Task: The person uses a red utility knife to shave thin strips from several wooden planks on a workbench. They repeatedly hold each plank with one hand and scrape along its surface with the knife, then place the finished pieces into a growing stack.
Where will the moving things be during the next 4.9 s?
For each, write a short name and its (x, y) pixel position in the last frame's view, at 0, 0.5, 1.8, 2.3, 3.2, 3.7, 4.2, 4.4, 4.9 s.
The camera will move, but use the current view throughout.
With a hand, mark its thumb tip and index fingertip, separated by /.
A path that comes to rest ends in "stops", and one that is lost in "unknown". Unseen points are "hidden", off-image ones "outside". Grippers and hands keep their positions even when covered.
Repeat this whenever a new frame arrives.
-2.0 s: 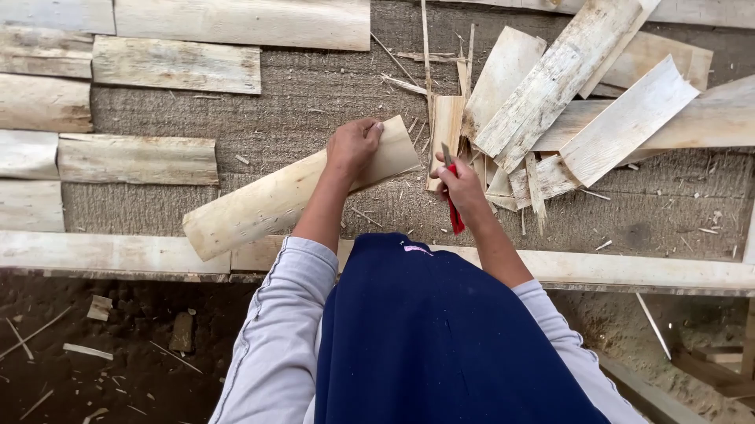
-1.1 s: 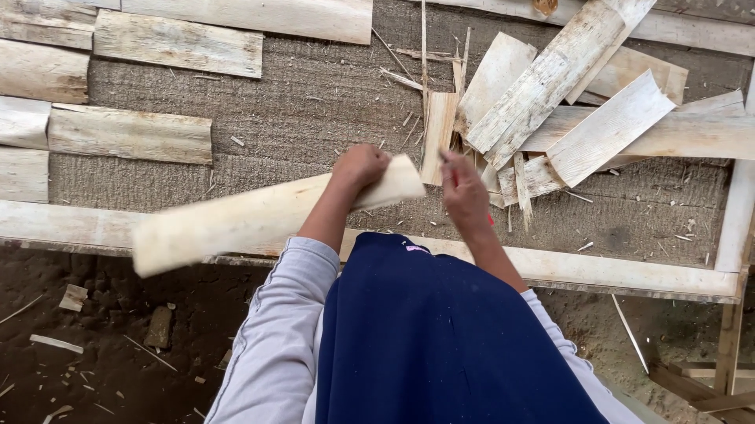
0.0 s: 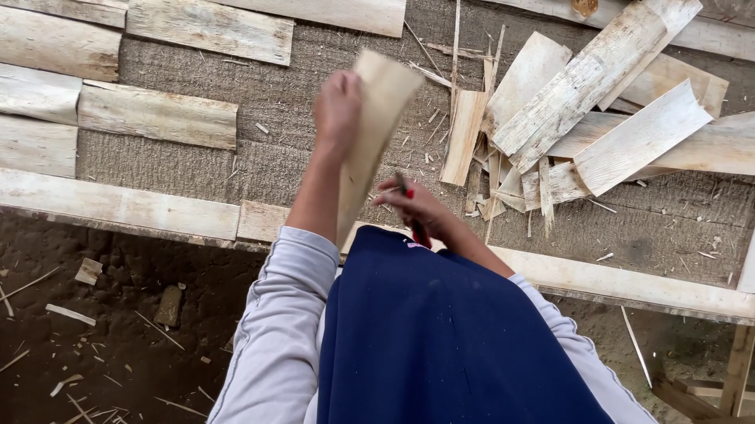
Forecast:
red utility knife: (412, 210) (417, 174) (402, 180) (338, 189) (310, 192) (319, 177) (317, 174) (314, 172) (306, 166)
long smooth cream veneer plank: (363, 153) (330, 88) (260, 118) (196, 164) (179, 169) stops
left hand: (350, 74)/(360, 90) (283, 58)/(285, 62) (259, 134)/(212, 122) (246, 171)/(213, 158) (228, 180)/(200, 165) (228, 180)/(201, 166) (202, 196)/(204, 172) (199, 196)/(201, 173) (208, 187)/(200, 171)
right hand: (381, 199)/(379, 188) (404, 181)/(410, 180) (386, 160)/(395, 149) (318, 171)/(324, 158) (289, 176)/(296, 163) (299, 176)/(305, 162) stops

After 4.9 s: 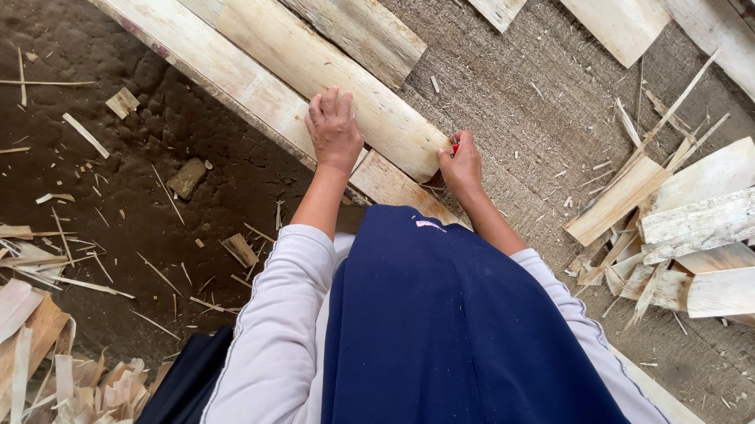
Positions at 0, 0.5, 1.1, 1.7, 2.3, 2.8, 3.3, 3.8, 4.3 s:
red utility knife: (454, 151) (449, 150) (426, 191) (447, 171) (449, 171) (451, 171) (447, 158) (440, 194) (416, 183)
left hand: (347, 118)/(349, 98) (360, 117)/(350, 97) (370, 127)/(358, 101) (377, 131)/(360, 98) (379, 130)/(361, 99) (374, 126)/(361, 103) (378, 148)/(362, 100) (371, 158)/(351, 124) (384, 183)/(350, 157)
right hand: (439, 154)/(450, 143) (441, 155)/(449, 144) (403, 191)/(409, 179) (419, 168)/(430, 143) (415, 173)/(432, 141) (420, 174)/(434, 139) (440, 170)/(445, 151) (426, 197)/(431, 177) (410, 193)/(412, 181)

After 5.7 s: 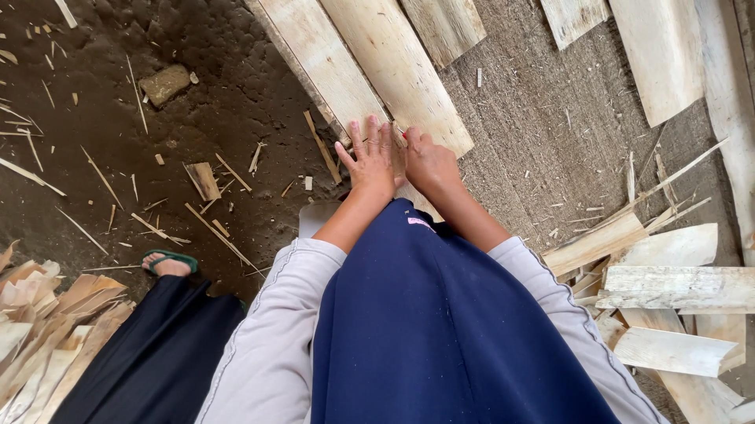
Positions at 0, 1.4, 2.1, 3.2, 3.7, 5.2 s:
red utility knife: (406, 140) (409, 144) (402, 135) (429, 171) (412, 145) (410, 142)
right hand: (405, 151)/(412, 139) (409, 156)/(415, 152) (408, 149)/(412, 144) (431, 183)/(437, 181) (410, 160)/(421, 156) (407, 156)/(417, 150)

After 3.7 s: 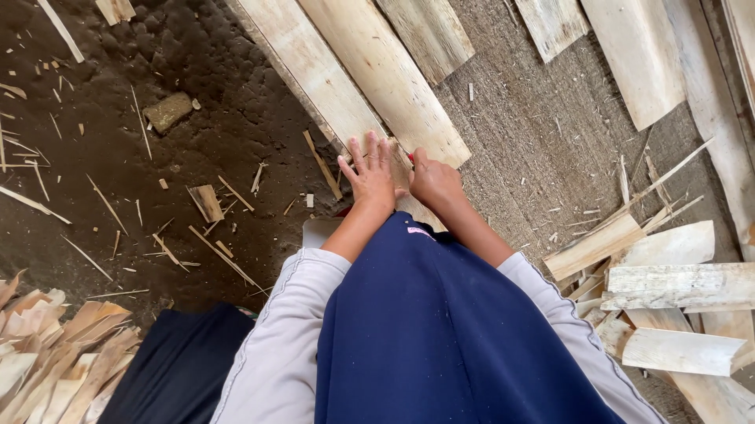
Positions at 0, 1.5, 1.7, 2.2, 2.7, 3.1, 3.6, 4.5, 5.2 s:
red utility knife: (410, 158) (408, 155) (407, 153) (426, 148) (416, 163) (407, 159) (414, 152) (454, 144) (488, 170)
long smooth cream veneer plank: (380, 65) (380, 65) (380, 65) (380, 65) (380, 65) (380, 65) (380, 65) (367, 43) (375, 62)
left hand: (403, 192)/(383, 141) (404, 194)/(384, 140) (402, 193)/(384, 139) (408, 195)/(381, 141) (393, 165)/(387, 149) (388, 164)/(379, 135) (369, 151)/(375, 143) (427, 141)/(422, 107) (466, 163)/(481, 130)
right hand: (409, 172)/(420, 168) (406, 169)/(416, 162) (407, 167)/(414, 164) (414, 160)/(426, 155) (408, 173)/(421, 169) (397, 170)/(408, 165) (404, 163)/(418, 157) (438, 162)/(460, 141) (478, 174)/(491, 169)

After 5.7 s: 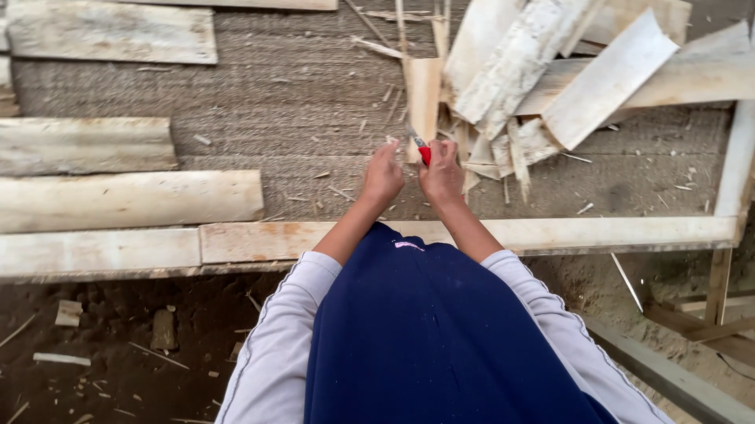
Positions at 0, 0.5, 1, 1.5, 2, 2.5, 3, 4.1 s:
red utility knife: (423, 152) (511, 139) (506, 147) (480, 162) (409, 149) (386, 158) (369, 106) (328, 119)
weathered speckled veneer plank: (525, 49) (525, 49) (525, 61) (463, 69) (313, 85) (253, 99) (246, 95) (185, 73)
left hand: (399, 166)/(397, 141) (442, 154)/(438, 133) (460, 103)/(456, 101) (428, 144)/(423, 131) (339, 147)/(324, 131) (311, 148)/(293, 137) (284, 140)/(275, 131) (240, 116)/(228, 110)
right hand: (419, 162)/(430, 148) (494, 136)/(510, 132) (493, 139)/(502, 130) (466, 149)/(475, 134) (390, 146)/(391, 126) (366, 150)/(376, 143) (347, 123)/(354, 108) (301, 109)/(310, 93)

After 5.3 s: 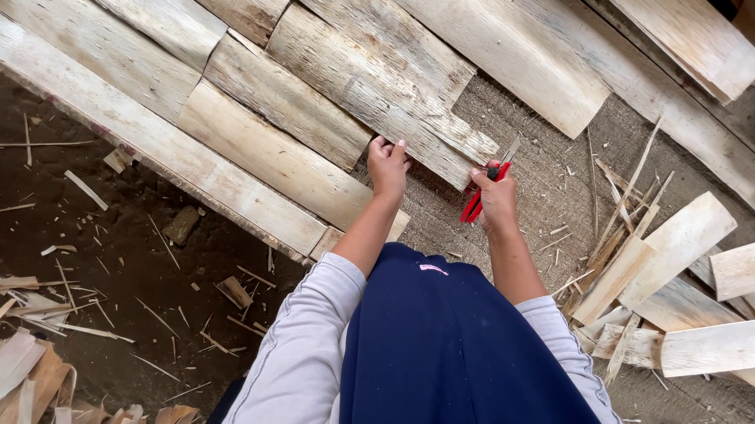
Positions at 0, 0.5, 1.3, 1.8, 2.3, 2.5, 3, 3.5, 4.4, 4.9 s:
red utility knife: (487, 186) (484, 190) (479, 189) (483, 186) (498, 207) (542, 204) (508, 221) (545, 244) (536, 260) (640, 302)
weathered speckled veneer plank: (380, 97) (379, 99) (375, 95) (376, 96) (375, 110) (393, 126) (425, 162) (431, 169) (496, 211) (613, 224)
left hand: (399, 143)/(382, 138) (401, 155)/(376, 134) (417, 148)/(403, 120) (404, 146)/(388, 128) (387, 138)/(385, 142) (400, 165)/(395, 158) (428, 200)/(424, 192) (435, 202)/(432, 194) (452, 228)/(442, 191) (515, 233)/(518, 237)
right hand: (472, 173)/(488, 163) (470, 173)/(485, 164) (465, 174)/(478, 168) (470, 175)/(481, 168) (484, 196)/(496, 185) (524, 206)/(531, 193) (484, 229)/(489, 213) (533, 240)/(540, 232) (512, 267)/(520, 252) (649, 298)/(666, 280)

